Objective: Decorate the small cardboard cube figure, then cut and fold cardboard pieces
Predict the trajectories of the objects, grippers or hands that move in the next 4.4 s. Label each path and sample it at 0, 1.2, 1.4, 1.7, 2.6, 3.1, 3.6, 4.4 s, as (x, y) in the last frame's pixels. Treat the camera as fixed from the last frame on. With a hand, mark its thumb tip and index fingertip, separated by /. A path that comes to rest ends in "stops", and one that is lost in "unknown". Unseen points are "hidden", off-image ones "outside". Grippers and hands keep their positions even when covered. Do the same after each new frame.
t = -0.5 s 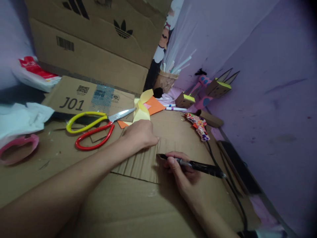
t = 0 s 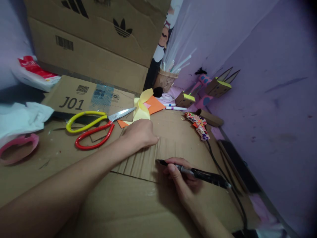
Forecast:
black pen: (194, 173) (201, 205) (208, 204) (195, 197) (210, 202) (178, 125) (178, 125) (196, 121)
scissors with red and yellow handles: (102, 124) (102, 124) (102, 124) (102, 124) (102, 124) (102, 124) (104, 120) (97, 115)
creased rectangular cardboard piece: (151, 164) (151, 164) (151, 164) (151, 164) (151, 164) (151, 164) (151, 164) (170, 165)
left hand: (158, 138)/(149, 136) (159, 138)/(149, 136) (159, 138)/(149, 136) (158, 138)/(149, 136) (158, 138)/(149, 137) (117, 107)/(113, 118) (97, 131)/(103, 130) (97, 120)/(91, 110)
right hand: (169, 167)/(166, 163) (169, 196)/(165, 188) (176, 195)/(172, 189) (170, 183)/(166, 176) (179, 188)/(175, 181) (181, 120)/(167, 113) (183, 121)/(169, 112) (185, 157)/(183, 142)

